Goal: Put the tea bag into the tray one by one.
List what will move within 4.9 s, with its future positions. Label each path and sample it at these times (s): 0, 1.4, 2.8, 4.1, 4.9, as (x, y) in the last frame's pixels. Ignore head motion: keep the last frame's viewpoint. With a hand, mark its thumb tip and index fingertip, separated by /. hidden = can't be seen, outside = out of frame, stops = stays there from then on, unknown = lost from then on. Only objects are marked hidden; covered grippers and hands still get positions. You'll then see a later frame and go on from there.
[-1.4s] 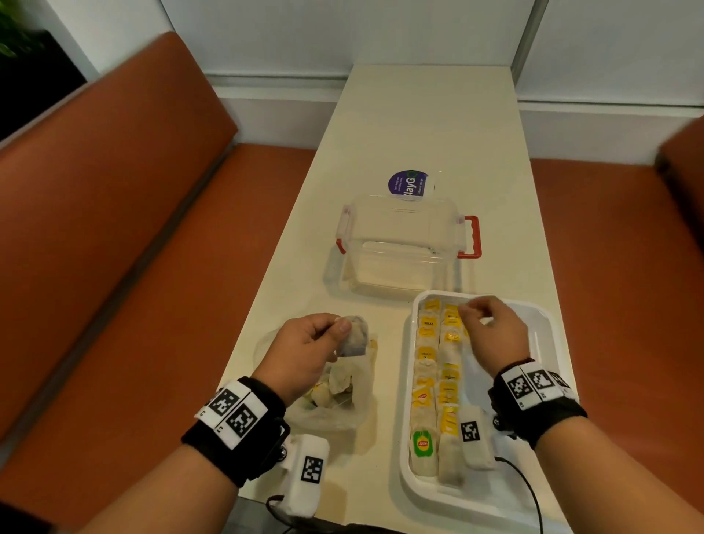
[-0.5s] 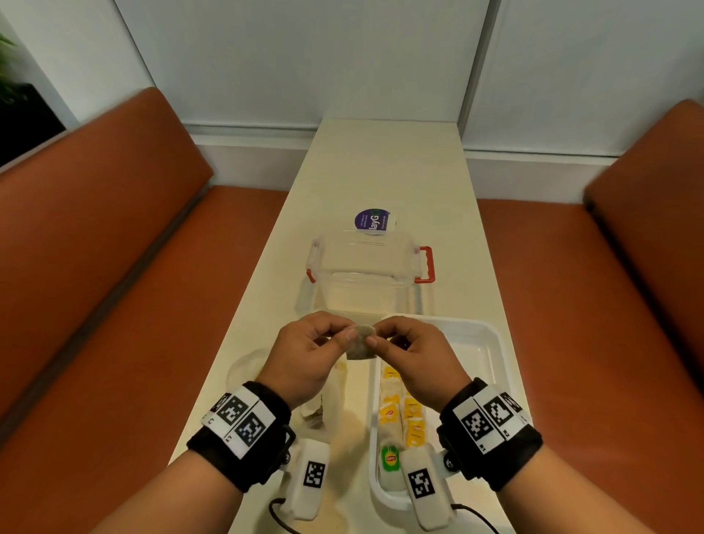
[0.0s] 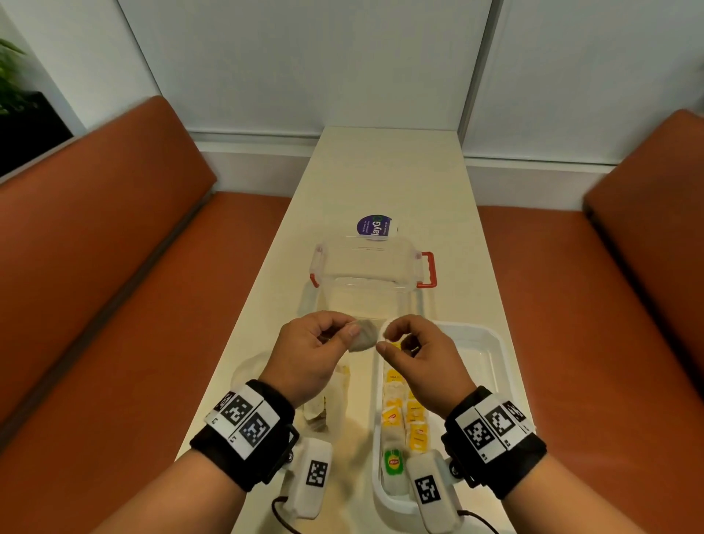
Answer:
tea bag with yellow tag: (364, 335) (452, 339) (435, 357) stops
clear plastic bag of tea bags: (317, 402) (317, 402) (291, 404) (303, 394) (303, 392)
left hand: (354, 325)/(360, 325) (323, 357)/(326, 354) (319, 414)/(313, 404) (317, 384)/(315, 390) (279, 388)/(291, 374)
right hand: (380, 343)/(386, 340) (457, 339)/(456, 347) (343, 387)/(348, 392) (351, 371)/(353, 373) (350, 368)/(351, 368)

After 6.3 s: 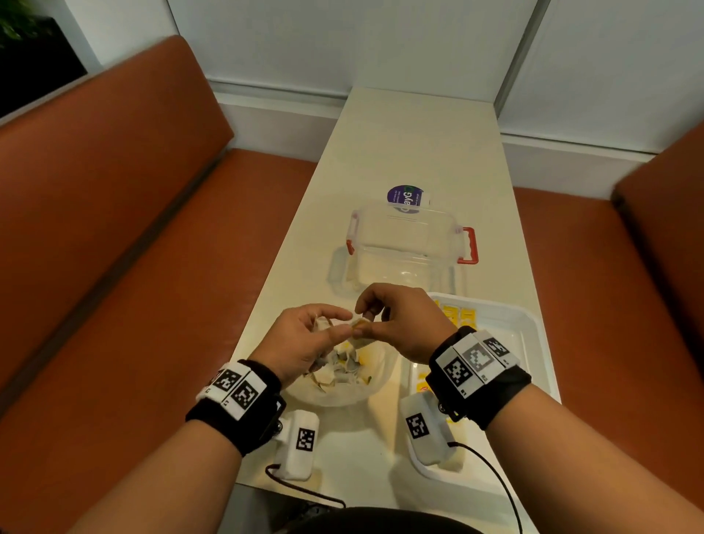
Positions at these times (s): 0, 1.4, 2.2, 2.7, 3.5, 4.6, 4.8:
tea bag with yellow tag: (359, 328) (478, 352) (471, 347) hidden hidden hidden (473, 344)
tea bag with yellow tag: hidden hidden hidden hidden (358, 313) (399, 306) (411, 351)
handful of tea bags: (324, 327) (335, 322) (335, 325) (335, 332) (339, 358) (352, 321) (355, 320)
left hand: (351, 326)/(350, 317) (359, 324)/(359, 325) (360, 326)/(358, 327) (317, 285)/(349, 316) (326, 297)/(337, 327) (379, 321)/(381, 318) (365, 325)/(369, 321)
right hand: (350, 329)/(357, 313) (476, 349)/(480, 358) (467, 341)/(481, 345) (430, 301)/(432, 302) (366, 298)/(370, 308) (409, 301)/(411, 306) (466, 310)/(464, 312)

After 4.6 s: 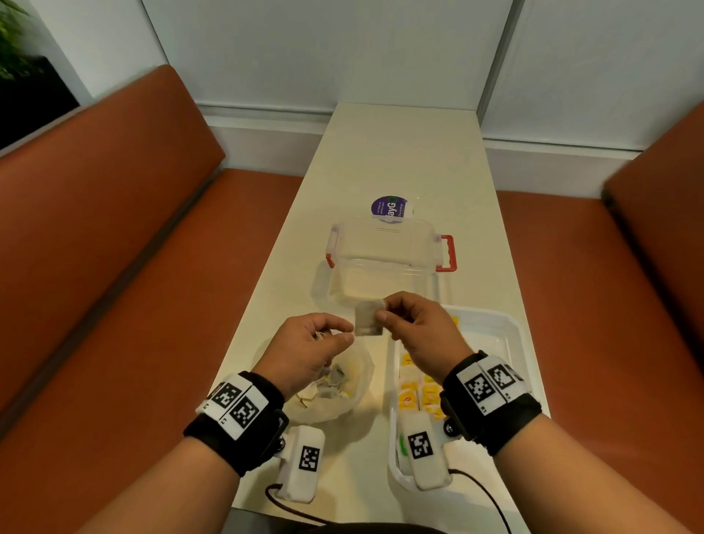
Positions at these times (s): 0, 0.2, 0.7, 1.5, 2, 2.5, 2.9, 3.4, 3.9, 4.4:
tea bag with yellow tag: (368, 318) (388, 362) (390, 345) (393, 309) (386, 315) (380, 319) (434, 326) (453, 367) (453, 369) hidden
handful of tea bags: (322, 336) (324, 334) (329, 331) (330, 367) (339, 356) (358, 344) (338, 331) (320, 355) (325, 354) (347, 353)
left hand: (349, 334)/(352, 331) (336, 338)/(340, 335) (369, 333)/(347, 335) (347, 329)/(342, 334) (349, 321)/(350, 318) (370, 310)/(366, 303) (365, 321)/(364, 319) (338, 320)/(337, 320) (336, 317)/(334, 328) (339, 317)/(348, 337)
right hand: (378, 312)/(379, 318) (441, 318)/(439, 321) (395, 358)/(387, 332) (399, 304)/(394, 305) (393, 309)/(389, 311) (382, 314)/(376, 313) (437, 326)/(434, 330) (455, 364)/(455, 361) (454, 368)/(467, 363) (367, 362)/(365, 347)

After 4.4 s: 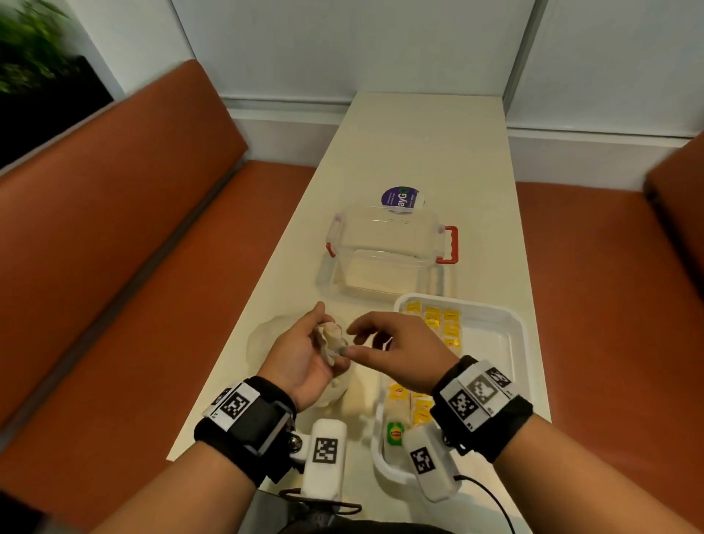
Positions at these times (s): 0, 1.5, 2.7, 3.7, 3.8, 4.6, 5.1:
tea bag with yellow tag: (334, 341) (366, 313) (448, 376) hidden hidden hidden hidden
tea bag with yellow tag: hidden hidden hidden (315, 322) (317, 326) (330, 311) (378, 316)
left hand: (324, 304)/(331, 323) (353, 311)/(354, 316) (330, 332)/(328, 334) (331, 332)/(331, 308) (331, 340)/(336, 315) (348, 315)/(348, 305) (340, 324)/(341, 315)
right hand: (344, 348)/(345, 334) (366, 316)/(359, 312) (450, 369)/(459, 372) (324, 317)/(325, 317) (329, 314)/(328, 315) (346, 303)/(338, 309) (391, 314)/(389, 317)

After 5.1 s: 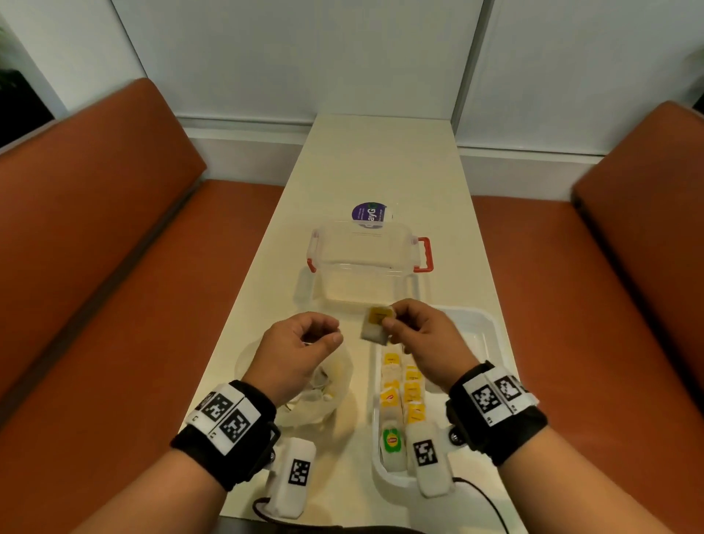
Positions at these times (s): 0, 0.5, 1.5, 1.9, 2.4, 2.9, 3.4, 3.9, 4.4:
tea bag with yellow tag: (377, 324) (436, 387) (433, 381) stops
clear plastic bag of tea bags: (306, 391) (306, 391) (306, 391) (277, 377) (287, 376) (286, 373) (280, 373) (285, 381) (285, 381)
left hand: (338, 335)/(337, 326) (320, 364)/(318, 359) (261, 350)/(227, 340) (234, 392)/(214, 371) (277, 384)/(279, 372) (262, 380)/(264, 368) (281, 351)/(280, 344) (277, 347)/(286, 342) (278, 349)/(289, 346)
right hand: (385, 321)/(384, 325) (440, 383)/(442, 386) (369, 347)/(385, 348) (327, 368)/(336, 355) (324, 368)/(330, 354) (322, 366)/(328, 351) (324, 362)/(333, 347) (287, 345)/(295, 335) (288, 362)/(295, 355)

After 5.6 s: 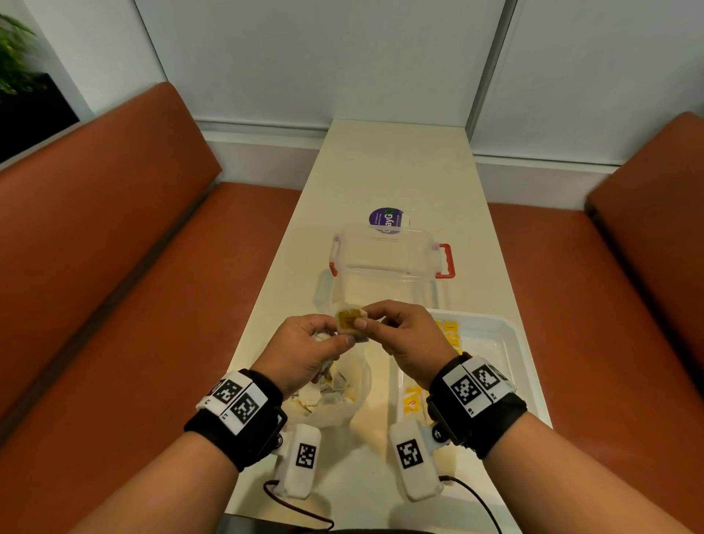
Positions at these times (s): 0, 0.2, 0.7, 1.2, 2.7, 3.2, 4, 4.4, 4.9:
tea bag with yellow tag: (351, 323) (389, 317) (463, 401) (457, 406) hidden hidden hidden hidden (458, 394)
tea bag with yellow tag: hidden hidden hidden hidden (346, 351) (358, 339) (371, 345) (397, 347) (465, 410)
left hand: (351, 337)/(350, 336) (354, 345)/(356, 330) (358, 359)/(359, 348) (350, 366)/(351, 356) (357, 361)/(356, 360) (352, 352)/(348, 363) (369, 354)/(368, 339) (390, 357)/(389, 349) (380, 385)/(376, 368)
right hand: (357, 319)/(355, 318) (396, 313)/(393, 312) (466, 396)/(468, 396) (462, 403)/(464, 405) (355, 336)/(355, 344) (372, 326)/(372, 337) (372, 340)/(369, 342) (402, 337)/(396, 338) (469, 399)/(468, 401)

